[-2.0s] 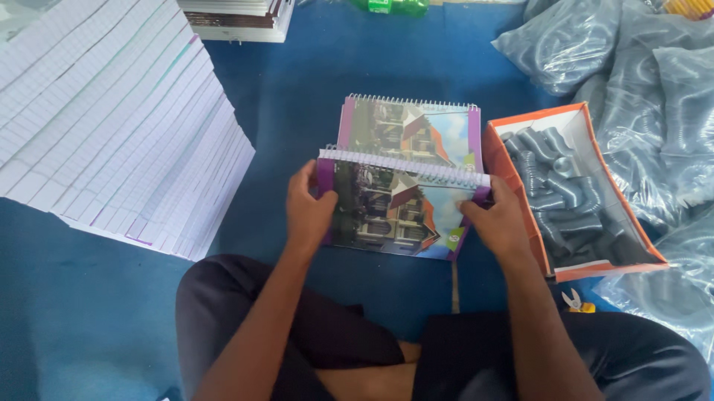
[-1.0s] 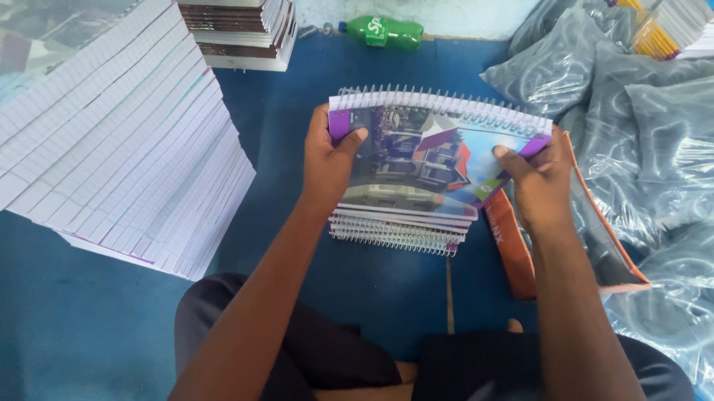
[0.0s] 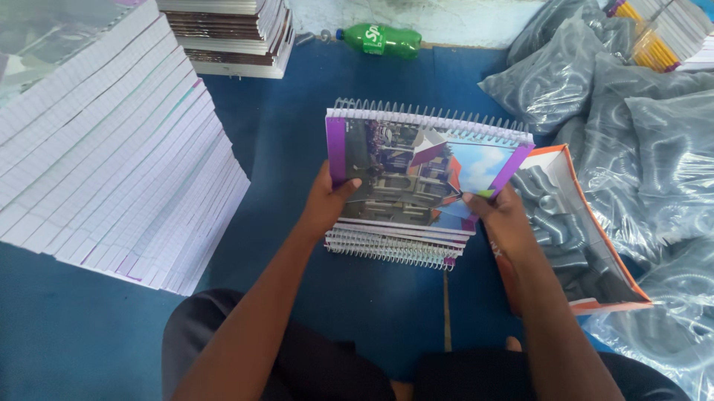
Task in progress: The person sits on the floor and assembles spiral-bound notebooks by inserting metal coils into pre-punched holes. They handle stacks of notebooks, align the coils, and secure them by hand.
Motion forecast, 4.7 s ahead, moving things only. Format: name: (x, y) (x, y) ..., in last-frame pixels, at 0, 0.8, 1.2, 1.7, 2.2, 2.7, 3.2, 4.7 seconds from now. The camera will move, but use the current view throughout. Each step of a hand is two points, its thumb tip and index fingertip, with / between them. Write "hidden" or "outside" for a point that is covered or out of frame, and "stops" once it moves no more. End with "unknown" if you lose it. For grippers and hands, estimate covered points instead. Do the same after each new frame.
spiral-bound notebook with purple house cover: (417, 169) (406, 172) (406, 143) (346, 26) (312, 31) (300, 34) (241, 116) (241, 116)
left hand: (358, 182)/(353, 161) (359, 185)/(359, 182) (350, 171)/(352, 170) (317, 93)/(319, 92) (295, 88)/(296, 86) (284, 95)/(280, 91) (257, 93)/(252, 96) (268, 247)/(259, 218)
right hand: (466, 196)/(465, 180) (461, 197)/(456, 190) (472, 196)/(467, 181) (441, 105)/(434, 95) (407, 104)/(403, 95) (394, 104)/(397, 91) (406, 92)/(412, 91) (330, 212)/(329, 197)

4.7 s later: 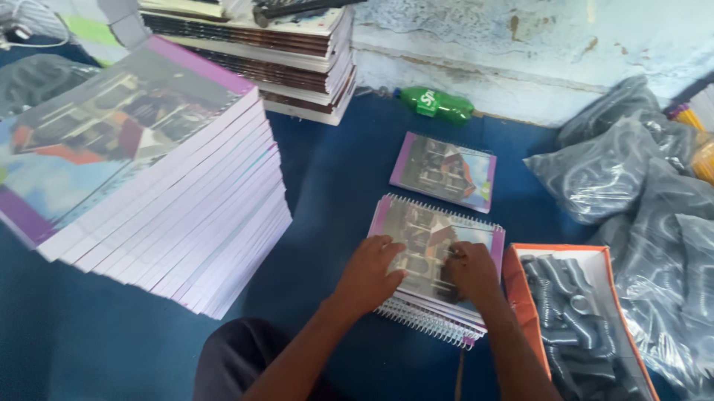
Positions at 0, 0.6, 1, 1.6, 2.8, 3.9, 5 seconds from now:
unbound punched notebook with purple house cover: (117, 139) (117, 139) (117, 139) (272, 95) (273, 76) stops
left hand: (401, 273)/(401, 245) (321, 230)/(317, 208) (241, 216)/(244, 205) (224, 218)/(223, 195) (172, 101)/(227, 112) (220, 154)/(200, 174) (158, 100)/(220, 121)
right hand: (450, 257)/(453, 243) (392, 201)/(397, 178) (287, 184)/(282, 138) (250, 182)/(233, 152) (242, 143)/(232, 118) (242, 144)/(240, 127) (240, 137)/(233, 115)

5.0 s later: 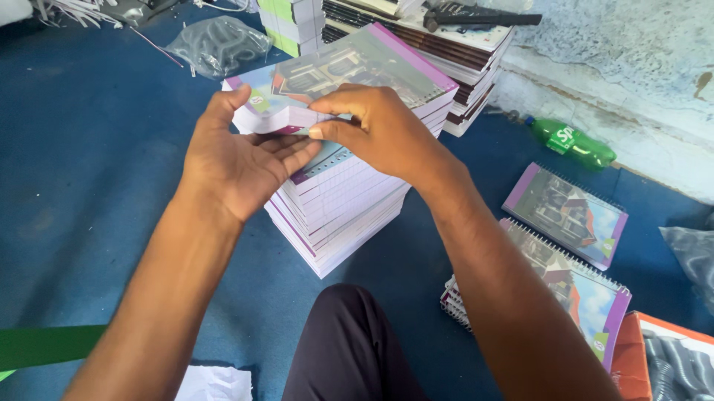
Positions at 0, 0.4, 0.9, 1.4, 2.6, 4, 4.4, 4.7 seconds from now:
unbound punched notebook with purple house cover: (340, 77) (339, 74) (329, 75) (466, 108) (614, 262) (607, 273) (606, 271) (603, 265)
left hand: (241, 86)/(288, 112) (274, 83)/(290, 99) (275, 97)/(281, 77) (387, 120)/(397, 95) (521, 243)/(532, 221) (546, 243)/(543, 224) (545, 245)/(543, 228) (543, 242)/(536, 225)
right hand: (313, 132)/(308, 109) (318, 130)/(311, 103) (422, 85)/(427, 56) (658, 104)/(597, 129) (660, 306)/(674, 287) (662, 315)/(669, 296) (675, 259)/outside (595, 254)/(609, 216)

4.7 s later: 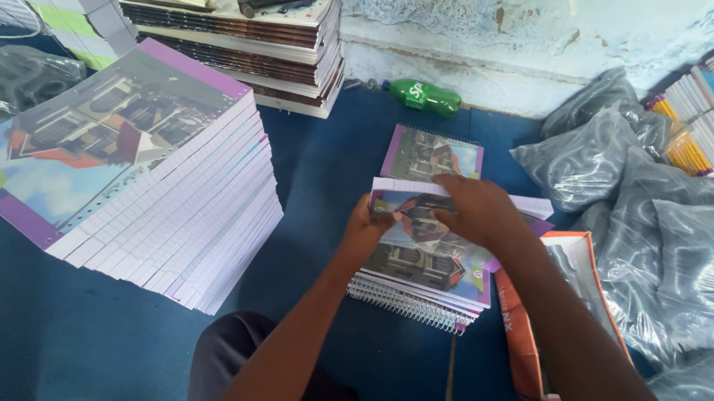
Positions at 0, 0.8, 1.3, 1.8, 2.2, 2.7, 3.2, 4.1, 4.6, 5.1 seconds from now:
unbound punched notebook with purple house cover: (444, 221) (455, 199) (468, 191) (469, 214) (471, 212) (470, 214) (472, 214) (434, 256) (422, 260) (428, 257)
left hand: (399, 214)/(391, 198) (395, 209)/(377, 189) (419, 184)/(408, 171) (425, 205)/(415, 187) (424, 204)/(417, 187) (423, 205)/(419, 187) (426, 210)/(422, 192) (398, 235)/(397, 234) (393, 243)/(391, 240) (395, 243)/(390, 243)
right hand: (432, 215)/(434, 176) (465, 190)/(461, 179) (496, 201)/(494, 185) (487, 229)/(489, 216) (484, 229)/(489, 214) (483, 230)/(487, 216) (484, 230)/(487, 215) (452, 240)/(459, 234) (473, 264)/(484, 255) (474, 299)/(462, 311)

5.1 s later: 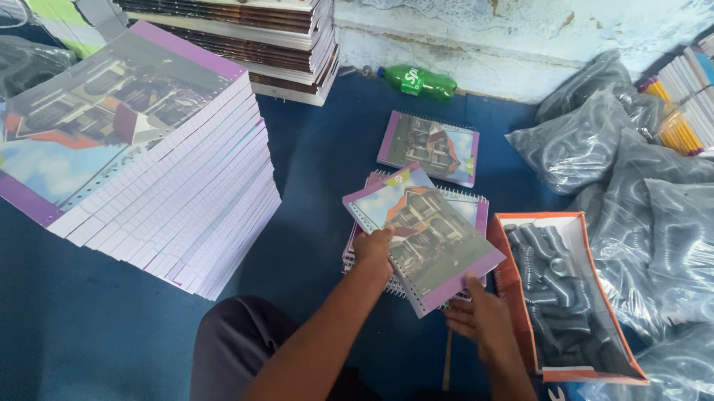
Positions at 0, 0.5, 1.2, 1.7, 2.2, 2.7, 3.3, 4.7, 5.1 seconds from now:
unbound punched notebook with purple house cover: (424, 237) (422, 237) (435, 240) (438, 238) (423, 232) (422, 234) (422, 235) (427, 239) (426, 244)
left hand: (391, 226)/(386, 226) (393, 227)/(385, 228) (362, 211)/(367, 218) (359, 223)/(363, 222) (349, 244)/(349, 238) (351, 248)/(351, 244) (351, 247)/(352, 242) (348, 246)/(345, 249) (342, 241)/(331, 237)
right hand: (470, 275)/(458, 288) (459, 282)/(451, 286) (480, 282)/(472, 283) (494, 274)/(486, 268) (483, 255)/(475, 251) (483, 257)/(479, 258) (482, 259)/(481, 265) (501, 264)/(504, 267) (558, 274)/(568, 267)

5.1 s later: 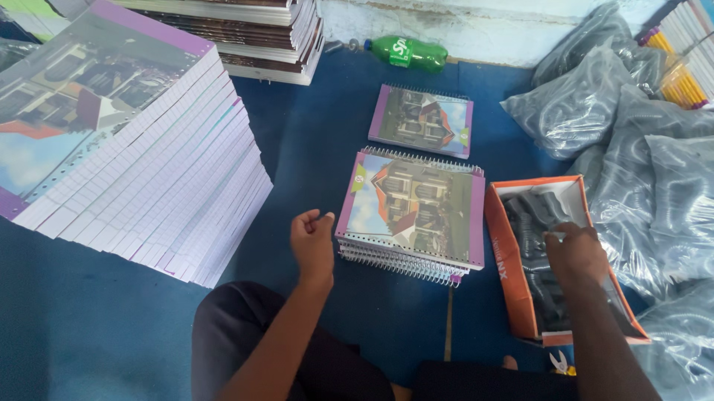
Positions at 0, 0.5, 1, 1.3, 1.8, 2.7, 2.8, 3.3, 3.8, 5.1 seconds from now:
metal spiral coil: hidden hidden (575, 215) (544, 230) (455, 247) (406, 242) (401, 242) (385, 241) (386, 248) (410, 230)
left hand: (330, 215)/(320, 212) (349, 224)/(344, 218) (351, 222)/(347, 215) (406, 234)/(407, 231) (442, 259)/(443, 244) (389, 250)/(391, 243) (385, 250)/(388, 236) (376, 247)/(373, 242) (364, 244)/(364, 240) (279, 218)/(270, 222)
right hand: (548, 238)/(559, 231) (545, 241)/(553, 249) (595, 217)/(593, 222) (579, 229)/(570, 228) (470, 258)/(462, 248) (422, 263)/(417, 246) (417, 261)/(410, 244) (402, 258)/(394, 249) (406, 262)/(398, 253) (559, 245)/(556, 243)

